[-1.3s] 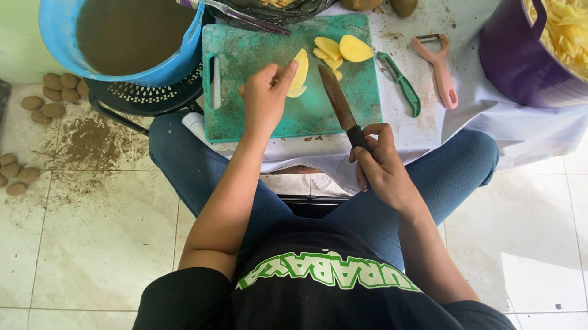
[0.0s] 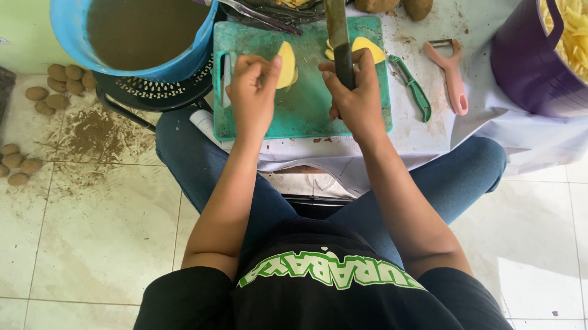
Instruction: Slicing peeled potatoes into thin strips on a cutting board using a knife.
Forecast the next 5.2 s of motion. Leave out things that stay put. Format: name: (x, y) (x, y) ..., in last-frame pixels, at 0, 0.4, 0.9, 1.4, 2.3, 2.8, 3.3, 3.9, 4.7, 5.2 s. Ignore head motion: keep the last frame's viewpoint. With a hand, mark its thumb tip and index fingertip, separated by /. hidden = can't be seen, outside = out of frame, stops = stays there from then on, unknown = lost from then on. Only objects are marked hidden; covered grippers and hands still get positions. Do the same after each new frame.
black-handled kitchen knife: (341, 48) (359, 53) (354, 105) (354, 112) (352, 114) (345, 106) (351, 112) (349, 116) (344, 108) (345, 109)
peeled yellow potato slice: (286, 65) (329, 88) (328, 99) (330, 98) (331, 100) (330, 100) (331, 99) (330, 102) (329, 99) (332, 96)
left hand: (281, 62)/(275, 82) (332, 86)/(314, 105) (332, 119)/(321, 83) (334, 108)/(329, 91) (338, 105)/(331, 101) (338, 107)/(332, 101) (338, 107)/(331, 102) (338, 106)/(330, 100) (336, 101)/(330, 98) (336, 99)/(331, 98)
right hand: (328, 74)/(347, 67) (348, 87)/(365, 79) (363, 130)/(368, 115) (364, 139)/(364, 117) (364, 147)/(358, 118) (355, 137)/(349, 110) (361, 145)/(356, 117) (362, 150)/(356, 122) (354, 142)/(348, 113) (356, 143)/(351, 115)

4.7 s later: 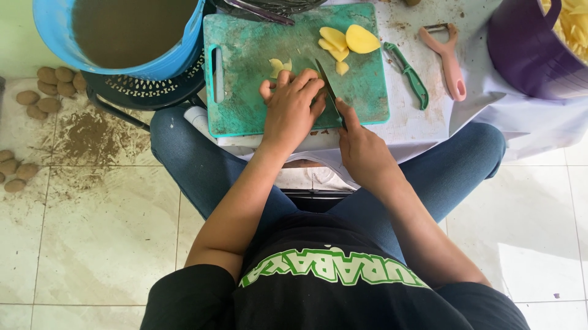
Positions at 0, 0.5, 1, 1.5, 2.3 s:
right hand: (346, 132)/(339, 103) (347, 134)/(342, 105) (354, 143)/(347, 115) (346, 131)/(339, 104) (344, 132)/(337, 106)

